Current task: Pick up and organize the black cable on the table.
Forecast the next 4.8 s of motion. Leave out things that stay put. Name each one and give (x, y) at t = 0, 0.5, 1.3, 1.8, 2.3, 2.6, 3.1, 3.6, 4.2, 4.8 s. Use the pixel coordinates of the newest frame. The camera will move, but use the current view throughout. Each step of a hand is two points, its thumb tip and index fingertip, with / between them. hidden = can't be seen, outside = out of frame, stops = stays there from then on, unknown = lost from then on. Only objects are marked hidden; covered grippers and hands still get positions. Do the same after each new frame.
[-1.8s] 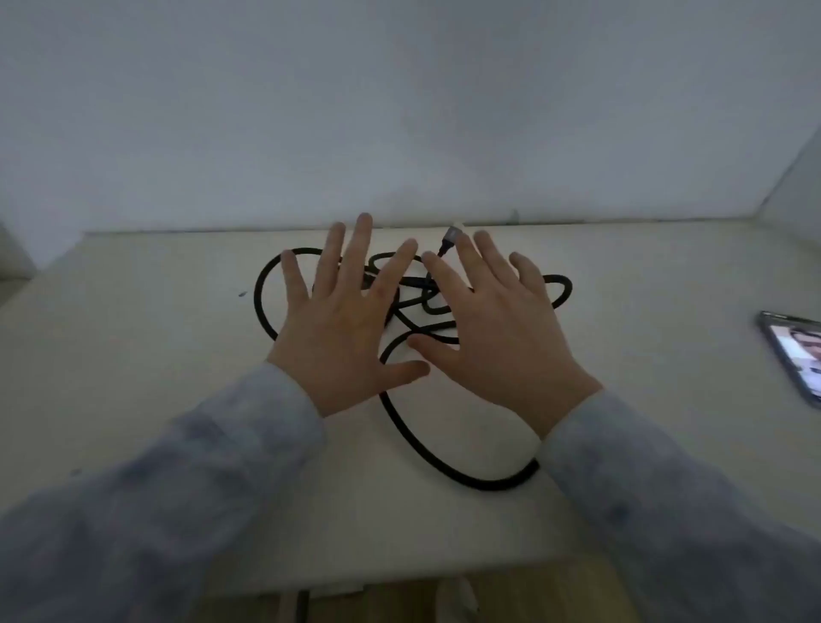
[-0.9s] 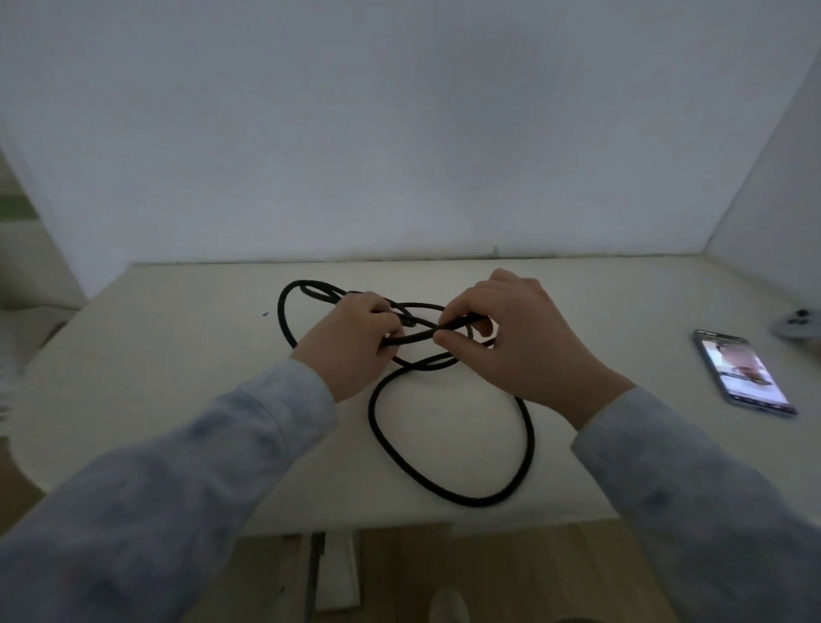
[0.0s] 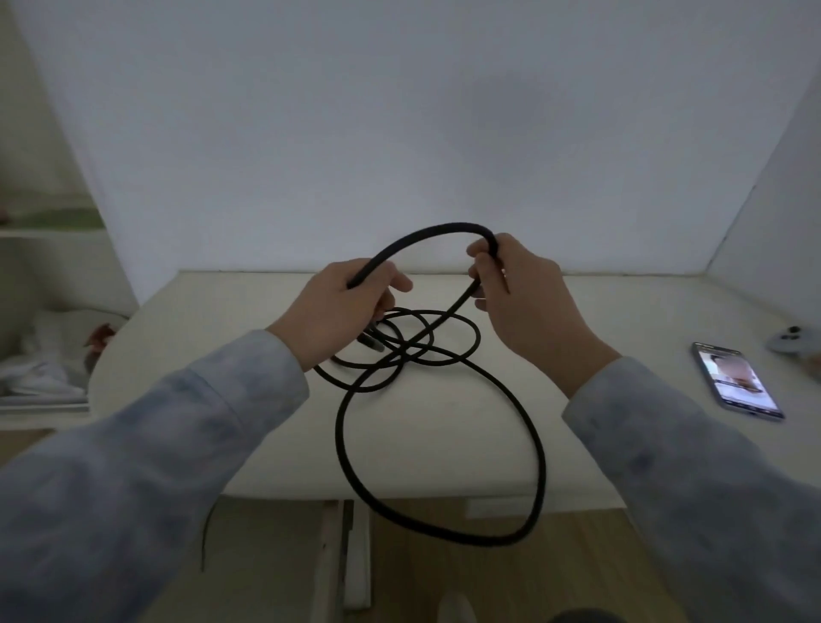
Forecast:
black cable: (410, 349) (393, 346) (390, 334) (380, 333) (383, 387) (389, 376) (365, 358) (363, 344) (362, 341) (349, 328)
left hand: (388, 260)/(409, 286) (299, 193)/(354, 227) (322, 266)/(325, 257) (294, 236)/(214, 190) (382, 305)/(374, 306) (363, 274)/(364, 289) (336, 300)/(357, 283) (322, 256)/(313, 259) (325, 277)/(318, 294) (273, 202)/(260, 252)
right hand: (483, 251)/(470, 255) (428, 299)/(424, 309) (416, 268)/(412, 255) (403, 258)/(403, 248) (340, 341)/(345, 235) (347, 327)/(371, 334) (357, 307)/(367, 333) (391, 297)/(388, 312) (411, 284)/(400, 271) (415, 290)/(408, 263)

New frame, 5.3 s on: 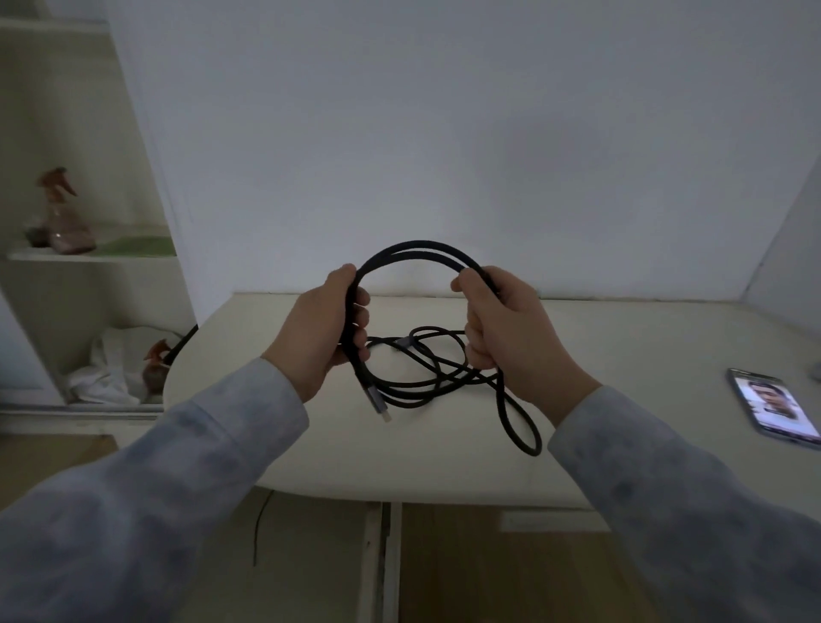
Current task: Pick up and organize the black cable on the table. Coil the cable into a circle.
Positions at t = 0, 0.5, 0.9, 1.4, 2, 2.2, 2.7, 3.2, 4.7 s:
black cable: (421, 344) (413, 354) (401, 339) (401, 327) (392, 323) (391, 318) (419, 315) (375, 390) (332, 406)
left hand: (353, 266)/(369, 300) (399, 260)/(386, 304) (323, 236)/(326, 270) (289, 228)/(317, 270) (267, 226)/(299, 270) (283, 235)/(318, 272) (349, 294)/(370, 301) (383, 311)/(383, 272) (330, 318)/(308, 369)
right hand: (464, 273)/(455, 292) (435, 288)/(433, 293) (469, 310)/(455, 347) (462, 302)/(448, 347) (450, 312)/(440, 338) (437, 308)/(421, 318) (475, 275)/(470, 289) (390, 335)/(398, 330) (333, 359)/(366, 364)

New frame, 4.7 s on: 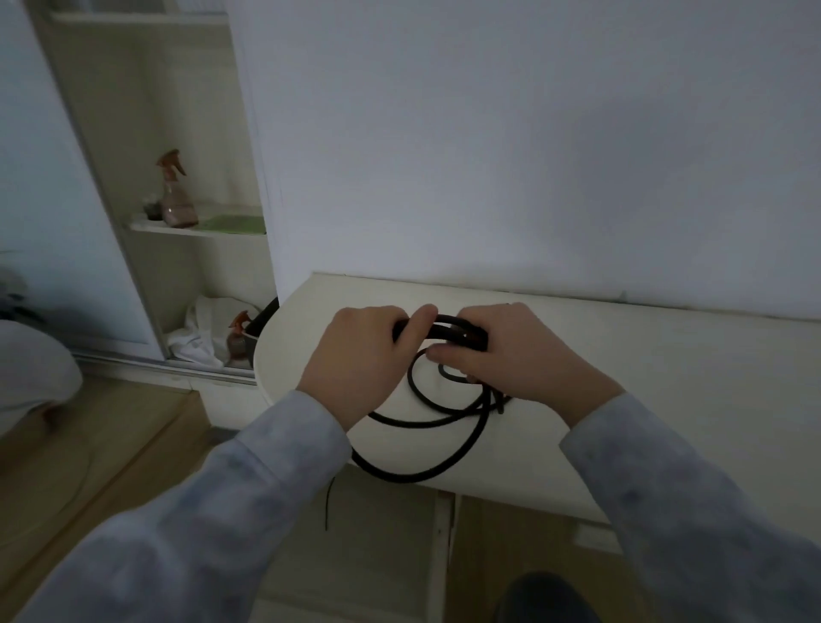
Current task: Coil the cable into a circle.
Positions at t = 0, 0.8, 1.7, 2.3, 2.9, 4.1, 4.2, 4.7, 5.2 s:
black cable: (423, 392) (432, 366) (456, 365) (443, 312) (449, 321) (462, 371) (461, 383) (471, 379) (481, 374)
left hand: (431, 304)/(401, 353) (349, 270)/(370, 326) (424, 266)/(429, 296) (319, 219)/(331, 259) (361, 249)/(335, 302) (406, 303)/(387, 263) (425, 324)/(426, 273) (401, 296)/(423, 283) (425, 284)/(419, 311)
right hand: (427, 345)/(458, 354) (452, 343)/(467, 324) (451, 301)/(472, 306) (492, 408)/(499, 366) (471, 300)/(501, 235) (455, 306)/(461, 311) (441, 320)/(448, 316) (477, 317)/(493, 336) (483, 295)/(490, 300)

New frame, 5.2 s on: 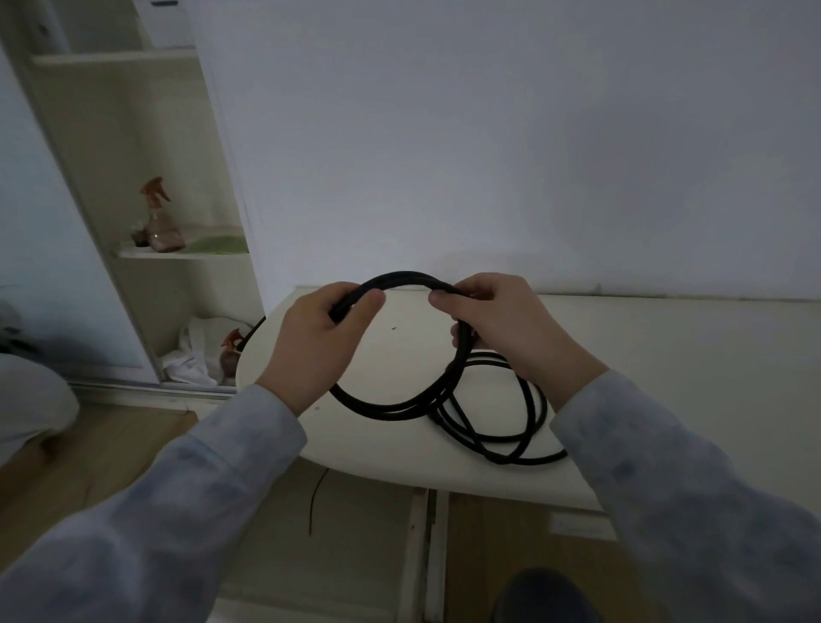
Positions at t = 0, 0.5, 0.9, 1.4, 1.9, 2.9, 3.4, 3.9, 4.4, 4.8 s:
black cable: (436, 370) (412, 338) (415, 372) (407, 380) (404, 347) (395, 366) (397, 370) (389, 344) (399, 356) (393, 367)
left hand: (375, 288)/(373, 314) (319, 282)/(334, 313) (379, 312)/(329, 249) (373, 315)/(365, 328) (340, 281)/(340, 308) (352, 269)/(343, 323) (367, 279)/(373, 324) (313, 253)/(325, 306) (338, 263)/(363, 290) (371, 276)/(343, 327)
right hand: (433, 295)/(444, 300) (441, 265)/(429, 299) (400, 287)/(408, 320) (389, 313)/(390, 314) (428, 293)/(423, 313) (420, 292)/(422, 347) (400, 291)/(422, 335) (414, 317)/(425, 347) (408, 304)/(437, 335) (393, 325)/(419, 335)

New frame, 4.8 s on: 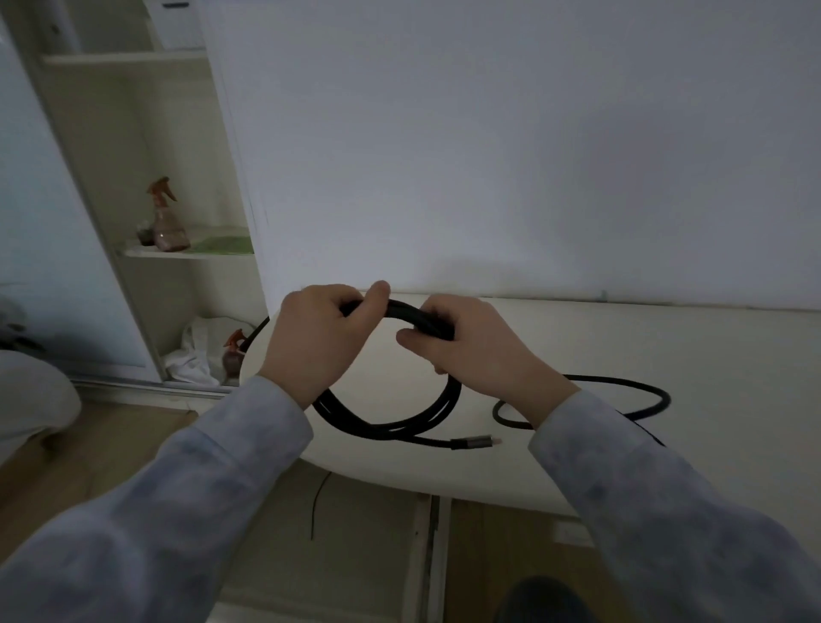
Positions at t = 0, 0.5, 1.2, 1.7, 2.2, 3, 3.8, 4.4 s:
black cable: (400, 372) (391, 336) (384, 342) (385, 352) (390, 381) (382, 346) (383, 346) (389, 354)
left hand: (380, 281)/(350, 332) (338, 270)/(331, 318) (318, 267)/(329, 311) (309, 274)/(331, 318) (410, 333)/(396, 322) (345, 284)/(337, 302) (339, 295)/(331, 314) (348, 321)/(343, 321)
right hand: (401, 330)/(426, 341) (410, 331)/(451, 340) (430, 305)/(430, 314) (421, 324)/(426, 339) (412, 332)/(417, 340) (441, 314)/(478, 365) (413, 338)/(434, 343) (432, 306)/(419, 298)

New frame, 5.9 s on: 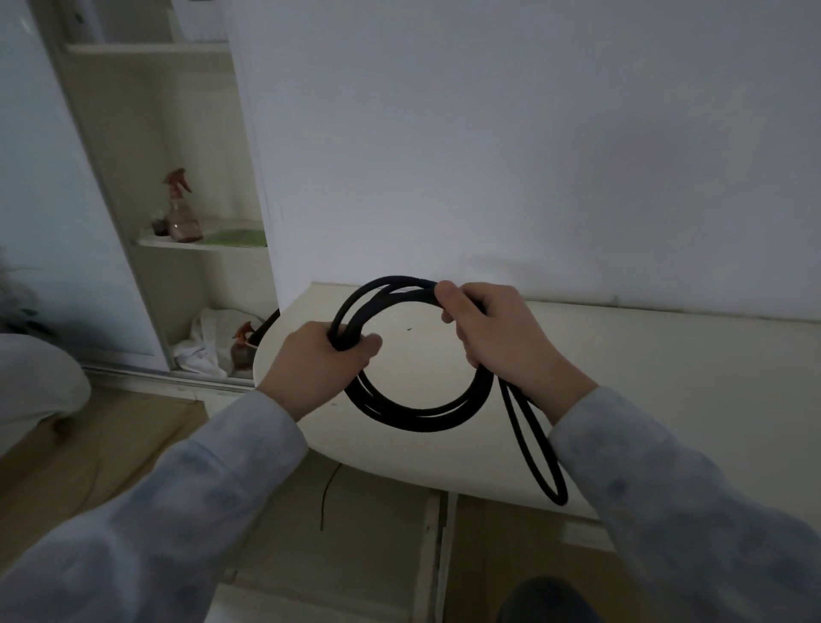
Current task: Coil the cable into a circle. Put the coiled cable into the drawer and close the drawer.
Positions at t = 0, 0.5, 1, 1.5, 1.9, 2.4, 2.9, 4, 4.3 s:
black cable: (417, 357) (415, 358) (399, 314) (404, 327) (414, 299) (396, 278) (400, 276) (447, 323) (433, 324)
left hand: (373, 335)/(364, 360) (390, 292)/(382, 311) (340, 268)/(339, 283) (361, 308)/(360, 309) (364, 271)/(367, 282) (337, 271)/(348, 294) (359, 291)/(373, 313) (329, 244)/(349, 268) (327, 242)/(356, 283)
right hand: (438, 278)/(447, 325) (414, 293)/(439, 315) (429, 325)/(440, 336) (446, 284)/(443, 306) (456, 274)/(457, 294) (440, 279)/(426, 291) (453, 272)/(462, 301) (488, 286)/(510, 301) (477, 276)/(508, 291)

